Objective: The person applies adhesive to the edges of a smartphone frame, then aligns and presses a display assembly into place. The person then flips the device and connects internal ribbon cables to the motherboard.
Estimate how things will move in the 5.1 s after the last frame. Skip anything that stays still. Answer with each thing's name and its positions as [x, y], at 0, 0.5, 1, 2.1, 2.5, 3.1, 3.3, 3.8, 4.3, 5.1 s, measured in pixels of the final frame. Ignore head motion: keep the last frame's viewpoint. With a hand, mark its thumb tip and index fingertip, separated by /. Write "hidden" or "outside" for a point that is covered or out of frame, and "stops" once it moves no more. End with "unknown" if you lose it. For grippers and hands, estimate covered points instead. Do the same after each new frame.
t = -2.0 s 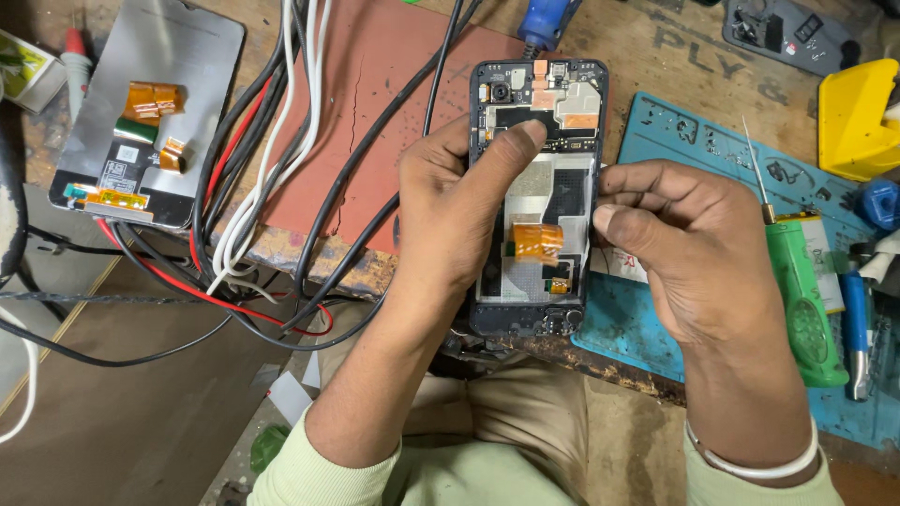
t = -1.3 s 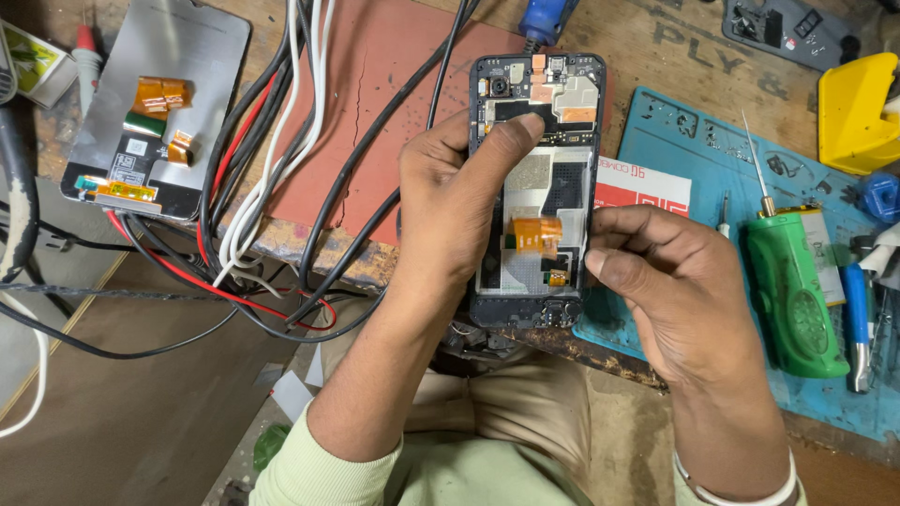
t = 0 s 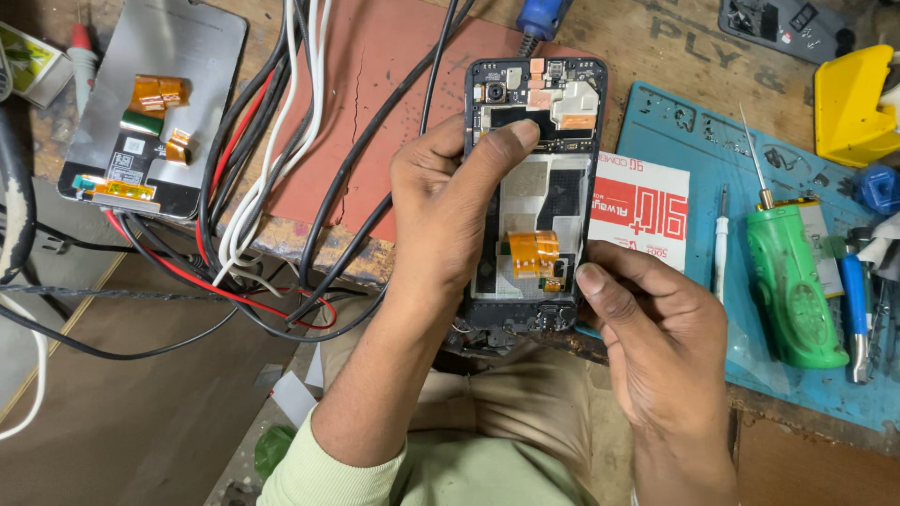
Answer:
opened black smartphone with orange ribbon cables: [530, 194] [523, 189] [518, 182] [595, 83] [586, 99] [585, 109] [587, 110] [590, 111] [584, 108] [574, 121]
left hand: [522, 133]/[538, 136] [510, 128]/[526, 133] [496, 129]/[511, 123] [584, 218]/[553, 107] [515, 224]/[542, 137] [512, 230]/[535, 146] [514, 228]/[535, 153] [515, 230]/[539, 155] [509, 224]/[529, 163] [497, 203]/[522, 187]
right hand: [593, 276]/[589, 247] [590, 304]/[585, 271] [594, 303]/[592, 274] [671, 128]/[632, 57] [609, 165]/[632, 60] [604, 161]/[638, 51] [607, 161]/[642, 54] [610, 159]/[647, 49] [598, 168]/[646, 45] [591, 181]/[636, 56]

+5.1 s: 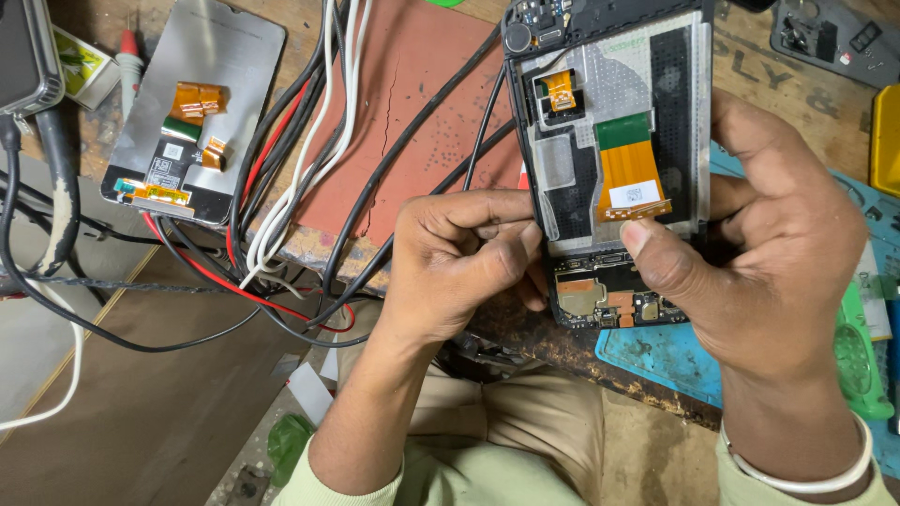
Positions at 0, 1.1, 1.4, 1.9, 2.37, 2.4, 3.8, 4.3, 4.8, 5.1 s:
opened black smartphone with orange ribbon cables: [613, 157] [607, 160] [604, 155] [624, 161] [634, 168] [633, 168] [622, 174] stops
left hand: [526, 233]/[552, 216] [517, 213]/[540, 192] [520, 217]/[543, 186] [533, 231]/[550, 204] [534, 219]/[555, 210] [535, 219]/[556, 209] [522, 207]/[535, 201] [522, 202]/[533, 178] [519, 202]/[527, 174] [518, 203]/[528, 169]
right hand: [628, 225]/[685, 95] [621, 227]/[669, 104] [619, 227]/[655, 104] [569, 239]/[641, 142] [577, 249]/[666, 146] [578, 251]/[666, 147] [559, 256]/[661, 158] [558, 258]/[662, 155] [558, 257]/[651, 152] [555, 256]/[650, 149]

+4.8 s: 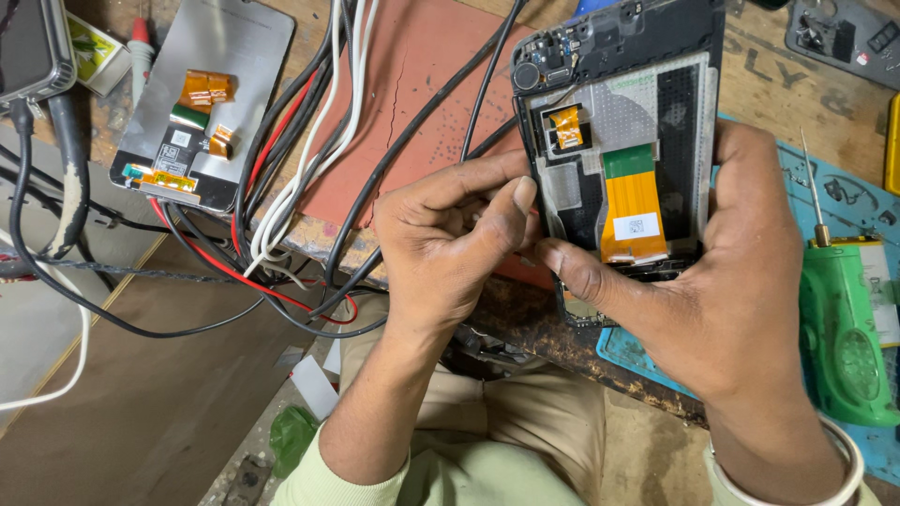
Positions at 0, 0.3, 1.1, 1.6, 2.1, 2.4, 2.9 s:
opened black smartphone with orange ribbon cables: [620, 164] [621, 164] [615, 167] [613, 168] [603, 171] [592, 172] [603, 168]
left hand: [520, 195]/[530, 167] [520, 195]/[531, 161] [512, 176]/[527, 168] [507, 172]/[524, 163] [501, 170]/[510, 151] [493, 169]/[502, 152] [498, 176]/[513, 144]
right hand: [558, 250]/[658, 143] [555, 249]/[657, 139] [551, 247]/[656, 146] [545, 251]/[648, 147] [537, 254]/[636, 144] [534, 256]/[625, 151] [544, 254]/[634, 148]

